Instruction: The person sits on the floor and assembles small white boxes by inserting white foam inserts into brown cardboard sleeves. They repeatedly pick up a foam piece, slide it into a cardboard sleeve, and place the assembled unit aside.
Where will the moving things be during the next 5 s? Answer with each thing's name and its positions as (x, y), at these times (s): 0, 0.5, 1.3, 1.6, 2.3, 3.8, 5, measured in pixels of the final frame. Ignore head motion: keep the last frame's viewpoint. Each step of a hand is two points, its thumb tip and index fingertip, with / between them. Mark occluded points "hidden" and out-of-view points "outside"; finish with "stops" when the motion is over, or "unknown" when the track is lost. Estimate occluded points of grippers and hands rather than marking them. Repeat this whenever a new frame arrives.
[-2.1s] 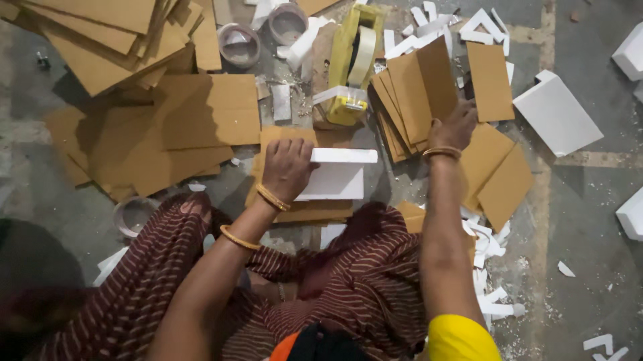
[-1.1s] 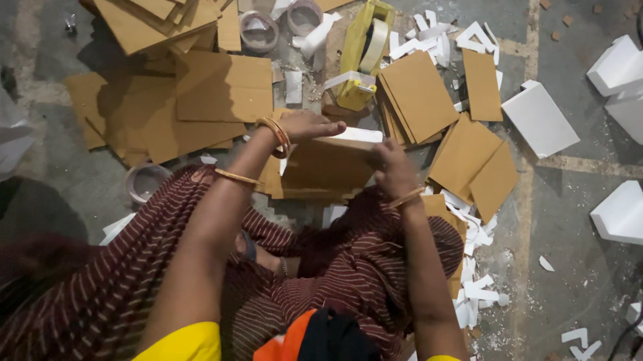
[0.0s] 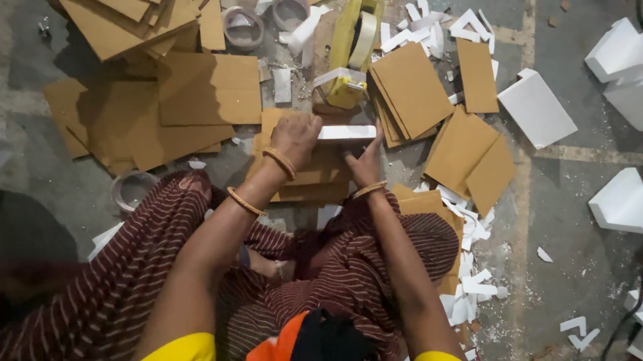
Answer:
white L-shaped foam piece: (335, 133) (336, 132) (328, 129) (325, 132) (319, 130) (322, 123) (325, 133)
left hand: (310, 138)/(312, 127) (310, 133)/(313, 124) (276, 138)/(276, 117) (280, 137)/(281, 122) (307, 130)/(310, 122) (306, 124)/(309, 115) (312, 134)/(316, 125)
right hand: (345, 152)/(381, 119) (347, 145)/(366, 128) (360, 150)/(363, 134) (358, 146)/(362, 140) (375, 129)/(372, 117) (352, 143)/(354, 145) (356, 129)/(348, 127)

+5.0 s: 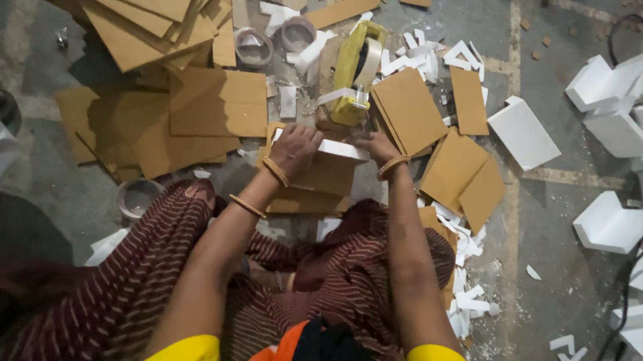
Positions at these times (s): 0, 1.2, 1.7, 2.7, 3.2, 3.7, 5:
white L-shaped foam piece: (325, 146) (345, 157) (343, 154) (369, 146) (351, 153) (353, 166) (368, 132)
small folded brown cardboard sheet: (320, 173) (338, 180) (340, 181) (351, 172) (346, 182) (347, 191) (364, 169)
left hand: (314, 148)/(318, 139) (298, 148)/(305, 144) (313, 151)/(311, 143) (331, 151)/(331, 133) (319, 151)/(329, 136) (318, 171)/(321, 150) (353, 163)/(334, 116)
right hand: (355, 143)/(348, 142) (387, 137)/(387, 124) (364, 131)/(361, 129) (359, 154)/(362, 156) (344, 132)/(343, 131) (333, 149)/(334, 149) (383, 173)/(398, 158)

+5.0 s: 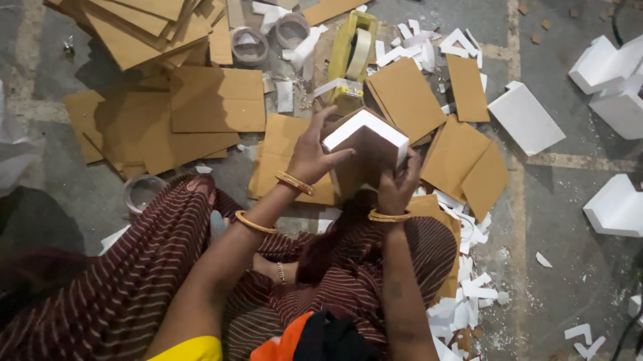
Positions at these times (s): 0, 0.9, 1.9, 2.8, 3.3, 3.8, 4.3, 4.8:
white L-shaped foam piece: (365, 123) (301, 139) (308, 131) (311, 131) (310, 128) (308, 127) (308, 128) (313, 146)
small folded brown cardboard sheet: (362, 160) (304, 166) (311, 161) (308, 159) (308, 158) (305, 157) (307, 158) (305, 172)
left hand: (350, 154)/(330, 108) (321, 142)/(321, 131) (324, 136)/(327, 128) (330, 138)/(332, 127) (332, 148)/(332, 124) (344, 146)/(332, 123) (330, 136)/(334, 123) (327, 160)/(335, 146)
right hand: (382, 164)/(396, 149) (378, 118)/(375, 117) (342, 157)/(340, 153) (356, 157)/(367, 137) (342, 144)/(355, 126) (346, 150)/(356, 123) (351, 112)/(364, 87) (345, 146)/(341, 134)

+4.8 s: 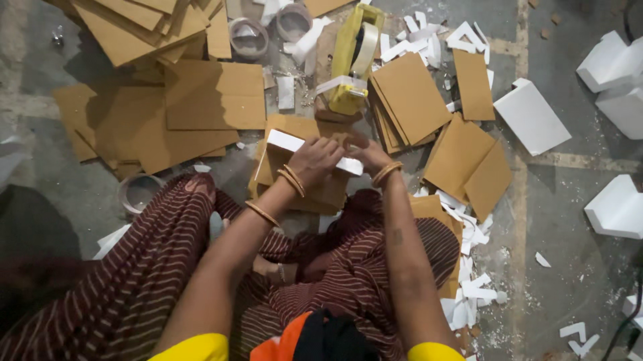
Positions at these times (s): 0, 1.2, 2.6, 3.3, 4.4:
white L-shaped foam piece: (314, 152) (351, 157) (371, 148) (358, 151) (358, 157)
small folded brown cardboard sheet: (306, 178) (343, 182) (364, 172) (352, 178) (348, 181)
left hand: (329, 167)/(337, 153) (307, 158)/(317, 143) (338, 148)/(336, 130) (320, 152)/(329, 133) (327, 156)/(339, 138)
right hand: (347, 152)/(342, 139) (394, 126)/(394, 119) (337, 162)/(338, 160) (346, 128)/(348, 126) (362, 176)/(365, 150)

